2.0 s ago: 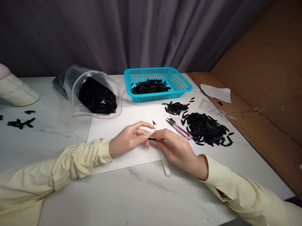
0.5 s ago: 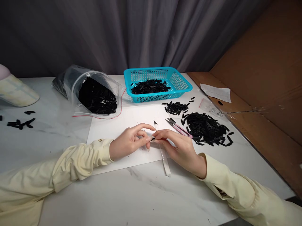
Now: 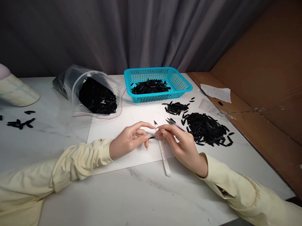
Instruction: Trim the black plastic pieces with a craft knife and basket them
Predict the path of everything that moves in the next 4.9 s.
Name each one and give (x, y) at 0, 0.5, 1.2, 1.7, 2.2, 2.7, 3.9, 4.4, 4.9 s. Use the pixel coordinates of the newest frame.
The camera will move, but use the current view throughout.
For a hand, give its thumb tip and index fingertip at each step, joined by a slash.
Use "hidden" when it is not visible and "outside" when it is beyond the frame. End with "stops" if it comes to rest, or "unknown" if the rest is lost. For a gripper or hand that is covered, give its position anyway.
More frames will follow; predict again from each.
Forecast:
handful of black plastic pieces: hidden hidden hidden (132, 140) (131, 139) (129, 139) (129, 129) (128, 131) (129, 128)
left hand: (150, 135)/(155, 128) (148, 135)/(155, 128) (148, 136)/(155, 127) (150, 139)/(154, 127) (150, 137)/(154, 127) (142, 125)/(150, 124) (134, 114)/(133, 119) (136, 112)/(141, 118) (136, 114)/(138, 122)
right hand: (165, 132)/(158, 131) (157, 139)/(153, 140) (158, 139)/(154, 141) (158, 140)/(154, 140) (156, 141)/(155, 137) (163, 79)/(169, 72) (129, 122)/(122, 128) (134, 123)/(124, 121) (130, 124)/(122, 123)

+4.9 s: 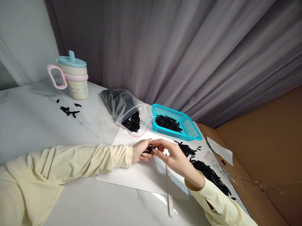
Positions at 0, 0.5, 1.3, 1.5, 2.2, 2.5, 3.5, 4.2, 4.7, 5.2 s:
handful of black plastic pieces: (148, 151) (150, 154) (154, 160) (154, 160) (153, 158) (153, 157) hidden hidden (150, 157) (149, 156)
black plastic piece: hidden (167, 158) (169, 167) (170, 168) (169, 164) (170, 164) (170, 164) (170, 163) (181, 149) hidden
left hand: (157, 142)/(159, 149) (168, 151)/(165, 158) (169, 168)/(167, 168) (170, 168)/(167, 168) (169, 165)/(167, 164) (168, 165)/(167, 164) (168, 162)/(166, 165) (167, 162)/(167, 163) (163, 149)/(168, 157) (159, 140)/(165, 156)
right hand: (155, 149)/(149, 145) (171, 156)/(168, 157) (174, 168)/(173, 168) (175, 169)/(173, 168) (174, 170)/(172, 164) (174, 171)/(171, 165) (175, 170)/(171, 164) (176, 169)/(171, 162) (184, 156)/(181, 149) (157, 156)/(153, 153)

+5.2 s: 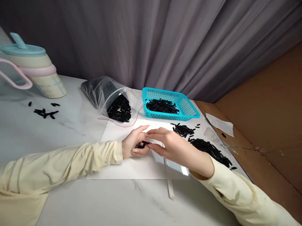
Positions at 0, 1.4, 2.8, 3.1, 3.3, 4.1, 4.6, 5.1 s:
handful of black plastic pieces: (141, 145) (145, 151) hidden hidden hidden hidden (140, 151) (139, 149)
black plastic piece: hidden (164, 155) (164, 154) (164, 155) (163, 155) (164, 155) (168, 111) hidden
left hand: (151, 126)/(158, 142) (162, 156)/(164, 154) (162, 154)/(164, 154) (162, 154)/(163, 152) (163, 152)/(163, 151) (162, 154)/(163, 150) (153, 131)/(163, 144) (151, 132)/(155, 142)
right hand: (150, 143)/(145, 141) (169, 156)/(164, 163) (169, 156)/(168, 161) (169, 157)/(167, 159) (168, 157)/(164, 158) (169, 159)/(166, 158) (169, 113)/(167, 111) (148, 148)/(147, 144)

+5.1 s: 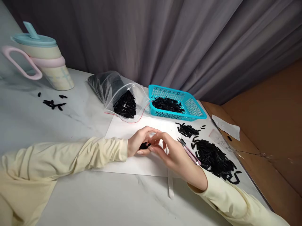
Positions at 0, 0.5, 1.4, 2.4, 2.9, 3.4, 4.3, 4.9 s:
handful of black plastic pieces: (143, 146) (145, 151) hidden hidden hidden hidden hidden (139, 151)
black plastic piece: hidden (163, 152) (171, 155) hidden hidden hidden (186, 152) (185, 147)
left hand: (157, 130)/(161, 140) (163, 141)/(168, 144) (169, 159)/(170, 160) (173, 149)/(158, 161) (167, 144)/(164, 151) (181, 143)/(167, 154) unknown
right hand: (153, 145)/(152, 142) (172, 155)/(166, 156) (177, 157)/(168, 152) (172, 174)/(159, 172) unknown

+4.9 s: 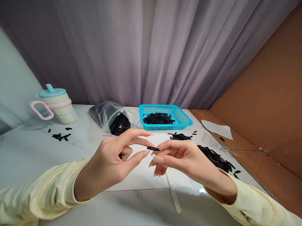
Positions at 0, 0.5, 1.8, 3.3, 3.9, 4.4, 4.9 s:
handful of black plastic pieces: (121, 156) (124, 157) (125, 147) hidden hidden hidden hidden
left hand: (145, 152)/(149, 136) (145, 151)/(152, 138) (142, 136)/(148, 135) (147, 135)/(150, 136) (148, 135)/(148, 128) stops
right hand: (156, 158)/(153, 158) (159, 146)/(152, 155) (170, 122)/(165, 127) (149, 138)/(147, 143) (151, 137)/(149, 141) (156, 137)/(151, 143) (157, 137)/(150, 141)

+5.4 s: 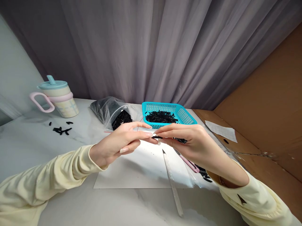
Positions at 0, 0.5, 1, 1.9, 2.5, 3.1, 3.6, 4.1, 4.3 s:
white craft knife: (170, 180) (170, 180) (170, 180) (170, 180) (170, 180) (170, 180) (170, 180) (166, 182) (164, 183)
black plastic piece: (157, 137) (156, 139) (156, 136) (157, 149) (154, 139) hidden hidden (152, 158) (152, 158)
left hand: (152, 133)/(153, 130) (153, 135)/(154, 132) (152, 133)/(152, 129) (156, 149)/(156, 157) (157, 140)/(158, 148) (157, 134)/(159, 138) (162, 152)/(160, 159) (153, 156)/(149, 162) (151, 155)/(148, 162)
right hand: (164, 137)/(156, 141) (162, 140)/(154, 144) (161, 139)/(151, 137) (159, 148)/(159, 150) (155, 145)/(160, 148) (158, 137)/(148, 135) (165, 156)/(155, 151) (168, 163)/(165, 162) (173, 163)/(168, 165)

